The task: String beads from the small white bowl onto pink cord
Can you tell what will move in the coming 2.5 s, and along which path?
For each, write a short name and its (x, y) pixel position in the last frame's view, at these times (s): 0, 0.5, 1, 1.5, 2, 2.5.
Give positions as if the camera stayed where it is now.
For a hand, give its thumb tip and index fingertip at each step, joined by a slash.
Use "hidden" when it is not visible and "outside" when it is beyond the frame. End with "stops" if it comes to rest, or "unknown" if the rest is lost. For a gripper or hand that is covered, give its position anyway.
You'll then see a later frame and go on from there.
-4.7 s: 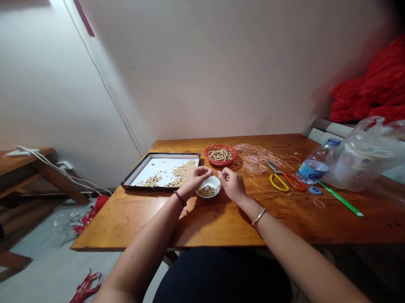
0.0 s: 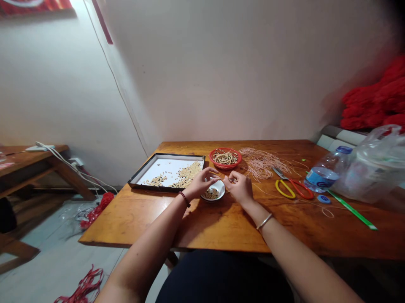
left hand: (220, 179)/(219, 174) (220, 180)/(218, 175) (221, 182)/(220, 178) (222, 182)/(222, 181) (219, 181)/(222, 183) (220, 179)/(215, 177)
right hand: (226, 177)/(232, 184) (226, 177)/(232, 184) (225, 178)/(229, 184) (222, 180)/(225, 185) (223, 176)/(222, 180) (219, 177)/(219, 184)

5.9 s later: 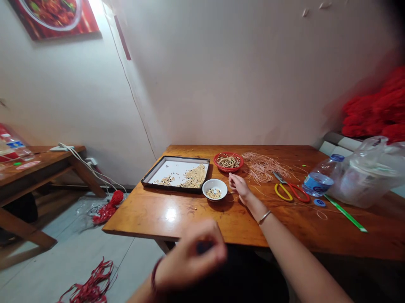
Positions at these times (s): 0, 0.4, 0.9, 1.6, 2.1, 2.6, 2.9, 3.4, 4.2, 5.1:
pink cord strung with beads: (231, 185) (231, 184) (231, 185) (228, 187) (227, 182) (225, 182) (225, 183) (223, 182) (223, 184) (229, 185)
right hand: (228, 173)/(231, 181) (228, 173)/(230, 181) (227, 174)/(230, 181) (223, 180)/(229, 188) (225, 181)/(232, 189) (225, 182)/(231, 190) (224, 182)/(232, 190) (224, 184)/(233, 191) (223, 185)/(222, 186) (228, 180)/(229, 186)

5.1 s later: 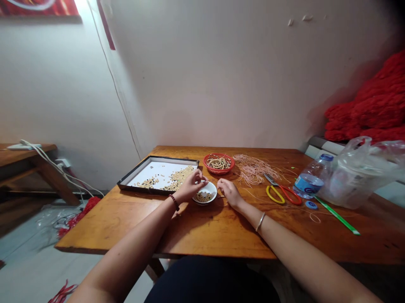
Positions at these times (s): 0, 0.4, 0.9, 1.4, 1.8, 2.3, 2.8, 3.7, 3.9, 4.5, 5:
pink cord strung with beads: (219, 189) (215, 185) (213, 185) (211, 186) (216, 185) (213, 183) (213, 183) (214, 185) (214, 186) (217, 185) (220, 190)
left hand: (209, 182)/(201, 180) (209, 182)/(201, 180) (210, 185)/(202, 182) (213, 188)/(205, 183) (210, 182)/(202, 178) (210, 183)/(203, 180) (210, 183)/(203, 180) (214, 187)/(209, 185) (214, 190)/(212, 190) (213, 186)/(215, 187) (205, 183)/(204, 184)

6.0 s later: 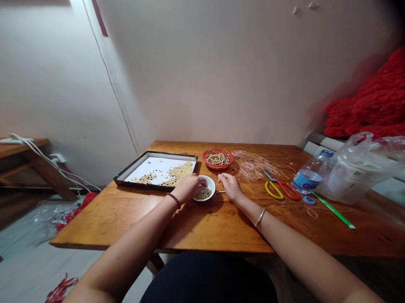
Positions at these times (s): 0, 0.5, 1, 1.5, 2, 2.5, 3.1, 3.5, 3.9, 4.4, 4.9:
pink cord strung with beads: (220, 186) (220, 186) (220, 186) (219, 185) (216, 183) (215, 182) stops
left hand: (206, 188)/(205, 188) (206, 189)/(205, 189) (205, 189)/(204, 189) (205, 189)/(204, 189) (207, 183)/(203, 180) (209, 182)/(204, 181) (209, 182)/(204, 182) (210, 183)/(204, 182) (212, 185)/(205, 183) (211, 180)/(203, 180) (210, 179)/(203, 174)
right hand: (219, 175)/(220, 183) (218, 175)/(219, 184) (218, 175)/(219, 184) (217, 176)/(217, 184) (214, 181)/(221, 190) (214, 181)/(220, 190) (214, 182)/(219, 191) (213, 182)/(218, 191) (212, 188)/(211, 182) (212, 184)/(215, 185) (213, 181)/(220, 186)

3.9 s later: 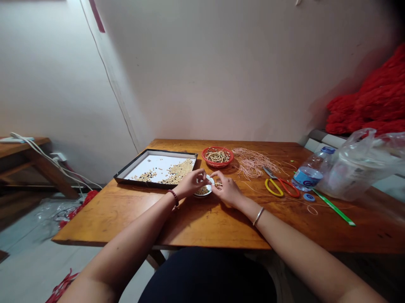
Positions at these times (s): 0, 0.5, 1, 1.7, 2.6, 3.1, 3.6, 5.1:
left hand: (212, 183)/(204, 181) (210, 178)/(203, 178) (210, 177)/(202, 172) (209, 177)/(203, 174) (209, 176)/(202, 173) (209, 177)/(202, 173) (210, 178)/(204, 174) (213, 181)/(208, 178)
right hand: (212, 185)/(211, 180) (212, 182)/(214, 183) (213, 179)/(219, 183) (213, 180)/(220, 184) (213, 181)/(220, 185) (213, 182)/(219, 185) (212, 181)/(219, 185) (213, 185)/(215, 185)

